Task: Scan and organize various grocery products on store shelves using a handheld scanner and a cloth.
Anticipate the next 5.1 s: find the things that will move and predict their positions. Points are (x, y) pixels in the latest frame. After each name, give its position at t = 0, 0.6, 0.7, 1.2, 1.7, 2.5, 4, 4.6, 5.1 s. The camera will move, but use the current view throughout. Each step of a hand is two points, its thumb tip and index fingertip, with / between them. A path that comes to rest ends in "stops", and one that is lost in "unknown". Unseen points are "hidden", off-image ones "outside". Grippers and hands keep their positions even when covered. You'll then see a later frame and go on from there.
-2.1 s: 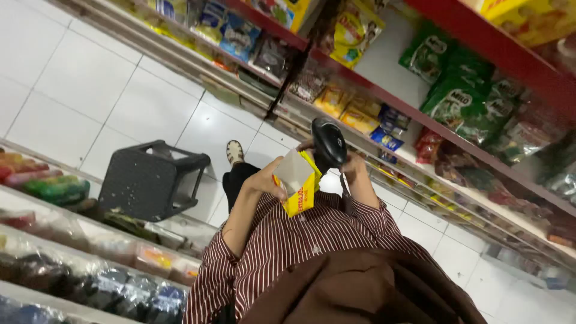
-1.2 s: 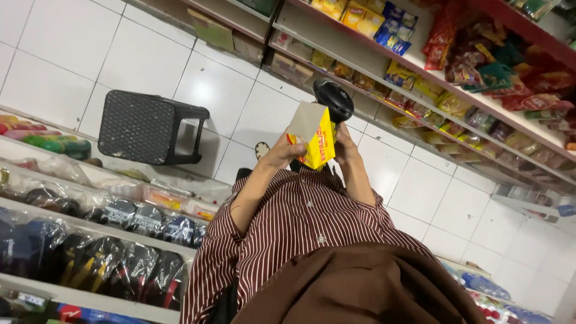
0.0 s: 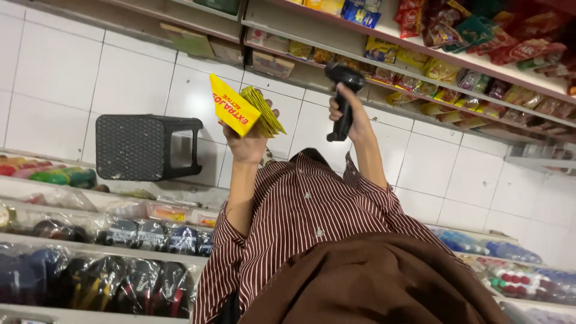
black handheld barcode scanner: (344, 90) (359, 48) (351, 34) (330, 33) (344, 37) (344, 37) hidden hidden hidden
open yellow Extra Joss box: (233, 106) (244, 96) (239, 96) (234, 90) (262, 90) (278, 84) (302, 54) (302, 61) (308, 65)
stack of yellow sachets: (264, 111) (269, 107) (262, 105) (258, 96) (287, 104) (303, 116) (317, 107) stops
left hand: (220, 123)/(248, 92) (228, 110)/(255, 87) (222, 109)/(247, 86) (214, 100)/(253, 78) (242, 102)/(280, 88) (259, 79)/(295, 84) (289, 61)/(311, 75) (294, 66)/(304, 67) (305, 72)/(305, 64)
right hand: (347, 86)/(337, 90) (349, 62)/(360, 50) (344, 53)/(357, 38) (328, 56)/(337, 42) (320, 92)/(307, 61) (316, 116)/(318, 106) (322, 112)/(335, 90) (315, 109)/(328, 94) (316, 111)/(332, 93)

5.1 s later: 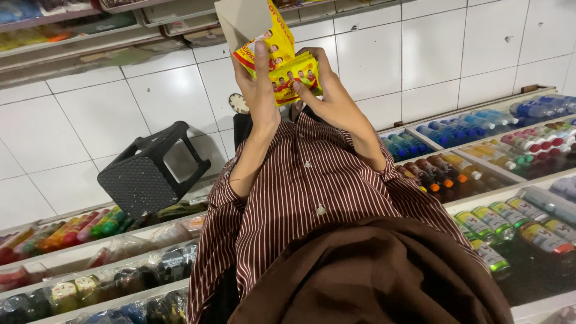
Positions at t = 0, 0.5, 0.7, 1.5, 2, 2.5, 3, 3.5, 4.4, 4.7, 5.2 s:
open yellow Extra Joss box: (257, 38) (260, 38) (258, 37) (268, 57) (285, 66) (295, 76) (295, 90) (298, 91) (334, 89) (330, 79) (325, 80)
stack of yellow sachets: (294, 79) (294, 79) (294, 80) (359, 61) (324, 63) (307, 73) (294, 76) (295, 80) (327, 80) (322, 68) (314, 68)
single yellow sachet: hidden hidden hidden hidden hidden hidden hidden hidden (321, 36) (326, 39) (333, 30)
left hand: (259, 50)/(254, 36) (260, 49)/(262, 40) (260, 49)/(260, 39) (276, 70)/(253, 41) (294, 81)/(278, 50) (308, 94)/(294, 56) (308, 102)/(292, 61) (310, 95)/(297, 58) (353, 99)/(339, 67) (348, 88)/(331, 59) (343, 86)/(324, 61)
right hand: (294, 83)/(300, 54) (293, 86)/(300, 54) (293, 87)/(299, 55) (352, 65)/(367, 46) (329, 72)/(325, 55) (309, 86)/(308, 58) (307, 79)/(303, 63) (311, 77)/(314, 66) (344, 41)/(345, 27) (342, 57)/(333, 39) (345, 26)/(347, 16)

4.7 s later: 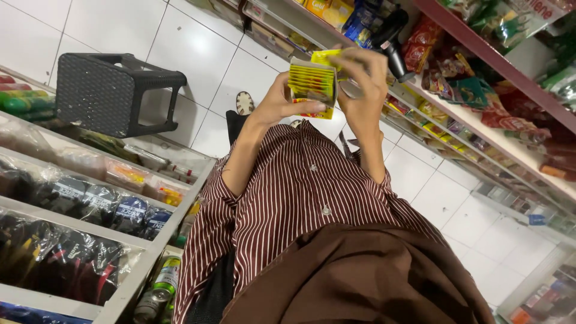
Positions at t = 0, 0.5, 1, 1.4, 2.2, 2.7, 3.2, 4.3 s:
black handheld barcode scanner: (391, 40) (391, 40) (381, 40) (382, 42) (384, 95) (373, 107) (381, 88) (347, 108)
open yellow Extra Joss box: (311, 93) (307, 90) (291, 84) (291, 84) (309, 95) (295, 90) (279, 96) (287, 70)
stack of yellow sachets: (311, 80) (306, 74) (286, 67) (286, 67) (310, 80) (288, 68) (278, 81) (292, 57)
single yellow sachet: (328, 59) (338, 61) (324, 56) (323, 55) (345, 77) (335, 84) (330, 81) (327, 42)
left hand: (318, 109)/(323, 81) (315, 104)/(317, 77) (299, 92)/(298, 70) (299, 93)/(299, 70) (313, 107)/(319, 84) (293, 104)/(305, 70) (269, 110)/(298, 71) (292, 93)/(302, 65)
right hand: (330, 83)/(331, 61) (348, 66)/(354, 61) (376, 54)/(388, 46) (372, 63)/(388, 55) (363, 97)/(370, 79) (342, 107)/(360, 95) (352, 92)/(366, 81) (321, 130)/(349, 123)

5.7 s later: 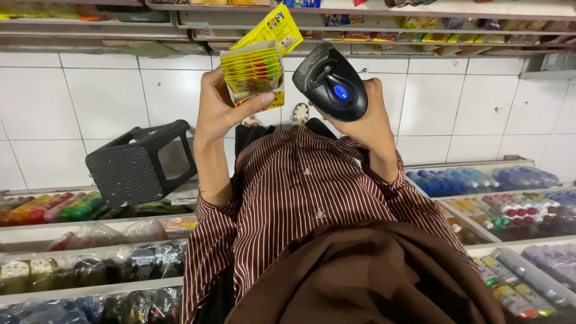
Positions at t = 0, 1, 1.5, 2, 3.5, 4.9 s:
black handheld barcode scanner: (331, 84) outside outside outside outside outside
open yellow Extra Joss box: (254, 81) (233, 83) (242, 72) (242, 76) (278, 72) (282, 79)
stack of yellow sachets: (250, 67) (224, 72) (234, 59) (233, 60) (276, 57) (282, 67)
single yellow sachet: (272, 33) (233, 35) (247, 26) (252, 28) (343, 29) (285, 56)
left hand: (270, 98)/(263, 68) (249, 90)/(235, 72) (257, 79)/(247, 60) (255, 83)/(246, 62) (292, 84)/(280, 50) (298, 90)/(285, 55)
right hand: (321, 112)/(345, 89) outside (292, 8)/outside outside (346, 35)/(350, 17) (293, 63)/(286, 43)

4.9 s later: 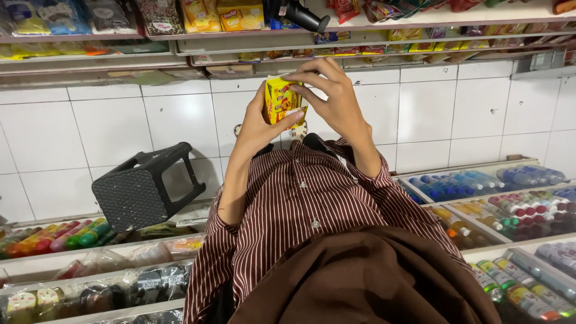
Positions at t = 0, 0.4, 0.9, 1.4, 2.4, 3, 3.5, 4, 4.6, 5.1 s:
open yellow Extra Joss box: (284, 105) (284, 103) (291, 106) (292, 115) (227, 118) (201, 61) (179, 27) outside stops
stack of yellow sachets: (284, 95) (283, 91) (289, 95) (290, 109) (221, 160) (200, 105) (178, 55) outside stops
left hand: (300, 115)/(286, 84) (299, 110)/(286, 80) (302, 110)/(283, 77) (298, 111)/(272, 81) (121, 25)/outside (155, 26)/outside (144, 30)/outside (147, 36)/outside (195, 43)/(116, 14) (183, 46)/(122, 31)
right hand: (294, 92)/(287, 75) (302, 91)/(303, 56) (307, 114)/(303, 75) (305, 116)/(306, 72) (281, 161)/(288, 122) (238, 102)/(252, 108) (233, 58)/(226, 56) (225, 15)/outside unknown

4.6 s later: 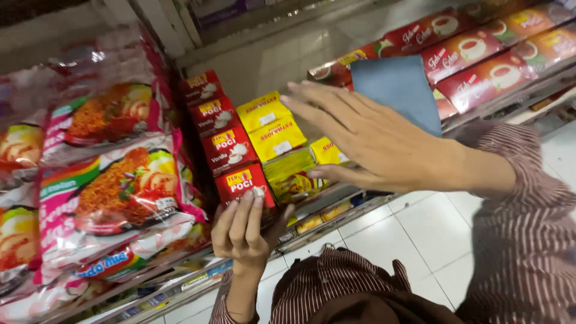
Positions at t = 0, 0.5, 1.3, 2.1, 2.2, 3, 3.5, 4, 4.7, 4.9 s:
blue-grey cloth: (396, 93) (396, 93) (396, 93) (396, 93) (396, 93) (396, 93) (396, 93) (386, 109) (500, 202) (370, 226)
left hand: (288, 200)/(258, 201) (281, 205)/(258, 208) (286, 209)/(261, 210) (288, 211)/(267, 212) (287, 211)/(267, 214) (296, 212)/(268, 214) (289, 207)/(256, 210) (289, 203)/(258, 203) (341, 257)/(324, 222) (335, 235)/(352, 207)
right hand: (309, 177)/(290, 97) (257, 127)/(262, 121) (224, 113)/(240, 112) (224, 90)/(212, 85) (222, 98)/(213, 83) (273, 75)/(290, 89) (352, 182)/(328, 135) (394, 162)/(374, 99) (425, 206)/(456, 194) (399, 244)/(408, 235)

